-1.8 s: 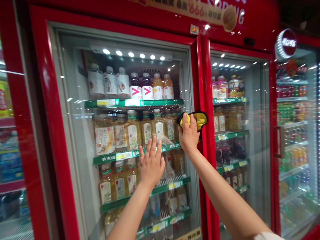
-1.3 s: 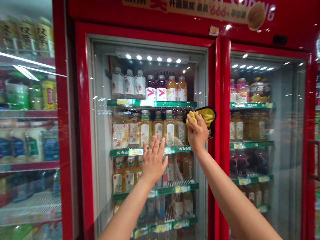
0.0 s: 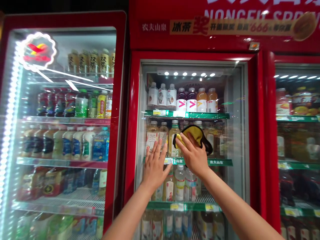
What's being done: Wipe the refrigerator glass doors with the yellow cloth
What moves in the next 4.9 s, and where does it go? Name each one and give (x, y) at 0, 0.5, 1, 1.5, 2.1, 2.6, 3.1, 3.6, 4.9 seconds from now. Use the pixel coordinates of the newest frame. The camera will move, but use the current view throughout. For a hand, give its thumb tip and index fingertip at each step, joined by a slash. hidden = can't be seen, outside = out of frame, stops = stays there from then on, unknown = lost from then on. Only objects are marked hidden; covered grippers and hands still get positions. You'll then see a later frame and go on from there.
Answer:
yellow cloth with black trim: (193, 139) (185, 133) (176, 128) (176, 130) (163, 136) (150, 143) (147, 140) (155, 139) (192, 121)
left hand: (169, 162)/(167, 143) (160, 166)/(158, 148) (148, 168)/(146, 150) (143, 172)/(143, 155) (138, 179)/(138, 161) (136, 183)/(137, 165) (133, 184)/(136, 169) (136, 170)/(138, 155) (162, 146)/(163, 130)
right hand: (185, 150)/(175, 140) (175, 140)/(170, 129) (167, 133)/(162, 123) (168, 136)/(163, 126) (156, 143)/(150, 132) (143, 150)/(135, 143) (141, 148)/(131, 140) (148, 148)/(141, 137) (183, 128)/(178, 116)

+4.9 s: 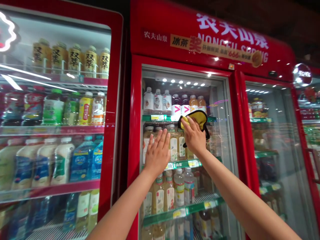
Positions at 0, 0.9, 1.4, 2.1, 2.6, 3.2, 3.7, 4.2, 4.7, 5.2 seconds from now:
yellow cloth with black trim: (194, 124) (209, 140) (225, 139) (222, 123) (233, 116) (231, 109) (228, 104) (227, 108) (217, 113) (205, 113)
left hand: (168, 150)/(171, 133) (183, 146)/(186, 130) (192, 148)/(195, 132) (205, 148)/(208, 132) (210, 144)/(213, 128) (208, 139)/(209, 124) (199, 132)/(199, 118) (189, 133)/(192, 117) (179, 132)/(180, 119) (164, 136)/(163, 122)
right hand: (187, 131)/(181, 120) (201, 146)/(196, 133) (215, 143)/(213, 131) (217, 131)/(210, 121) (227, 123)/(225, 112) (221, 112)/(221, 102) (219, 109)/(216, 100) (216, 111)/(215, 103) (208, 117)/(204, 110) (195, 117)/(192, 108)

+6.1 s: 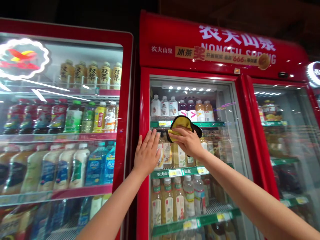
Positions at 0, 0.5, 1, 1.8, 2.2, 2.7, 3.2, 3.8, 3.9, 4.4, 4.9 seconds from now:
yellow cloth with black trim: (183, 128) (168, 125) (162, 125) (161, 108) (163, 109) (159, 100) (157, 100) (156, 102) (165, 97) (171, 96) (190, 104)
left hand: (159, 148)/(159, 134) (148, 151)/(149, 135) (147, 155)/(148, 140) (172, 121)/(166, 106) (174, 118)/(173, 106) (173, 109)/(169, 99) (170, 108)/(164, 97) (169, 107)/(162, 97) (179, 103)/(172, 93) (183, 102)/(177, 93) (197, 115)/(198, 104)
right hand: (175, 139)/(168, 135) (160, 135)/(151, 130) (155, 135)/(145, 128) (174, 100)/(165, 95) (183, 118)/(174, 112) (199, 123)/(192, 121) (204, 127)/(196, 122) (210, 128)/(203, 123) (210, 128)/(203, 122) (222, 127)/(215, 123) (229, 128)/(221, 121)

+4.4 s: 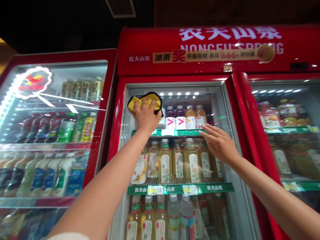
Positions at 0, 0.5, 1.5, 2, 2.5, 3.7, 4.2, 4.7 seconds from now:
yellow cloth with black trim: (145, 105) (168, 111) (207, 116) (207, 110) (200, 102) (172, 85) (197, 96) (184, 105)
left hand: (159, 111)/(154, 100) (177, 124)/(178, 111) (214, 131)/(220, 117) (214, 122)/(217, 108) (213, 112)/(211, 99) (185, 91)/(178, 82) (205, 109)/(206, 97) (192, 118)/(194, 105)
right hand: (208, 139)/(198, 133) (217, 139)/(206, 131) (238, 132)/(224, 123) (242, 132)/(236, 115) (241, 132)/(231, 120) (242, 134)/(231, 124) (242, 135)/(230, 122) (207, 129)/(200, 117)

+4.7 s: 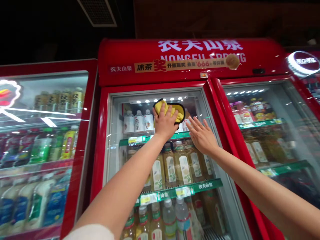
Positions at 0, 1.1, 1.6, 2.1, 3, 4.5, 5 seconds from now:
yellow cloth with black trim: (169, 111) (132, 116) (117, 103) (123, 140) (127, 148) (56, 135) (75, 116)
left hand: (178, 123)/(178, 111) (141, 126)/(138, 112) (128, 112)/(123, 100) (130, 157)/(130, 138) (133, 164)/(134, 143) (63, 146)/(64, 133) (81, 124)/(88, 114)
right hand: (192, 132)/(185, 122) (172, 129)/(173, 118) (172, 131)/(173, 119) (167, 157)/(166, 142) (153, 172)/(150, 160) (69, 156)/(69, 144) (81, 157)/(71, 145)

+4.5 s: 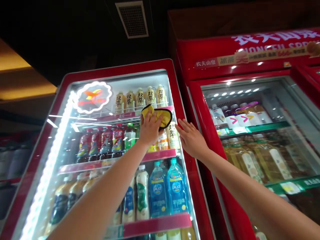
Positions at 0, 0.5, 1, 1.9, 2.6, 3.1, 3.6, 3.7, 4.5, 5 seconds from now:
yellow cloth with black trim: (157, 118) (167, 102) (167, 103) (125, 109) (136, 119) (139, 120) (136, 123) (129, 119) (92, 132) (72, 133)
left hand: (162, 129)/(163, 116) (173, 109)/(178, 100) (180, 111)/(179, 104) (137, 115)/(135, 107) (144, 124)/(145, 115) (147, 128)/(148, 118) (143, 133)/(145, 122) (136, 127)/(136, 118) (106, 138)/(103, 127) (86, 137)/(84, 128)
right hand: (181, 135)/(174, 125) (182, 139)/(173, 128) (181, 139)/(173, 129) (169, 125)/(164, 117) (164, 123)/(163, 113) (165, 123)/(163, 114) (165, 124)/(163, 114) (163, 125)/(161, 115) (136, 140)/(133, 133) (133, 142)/(129, 132)

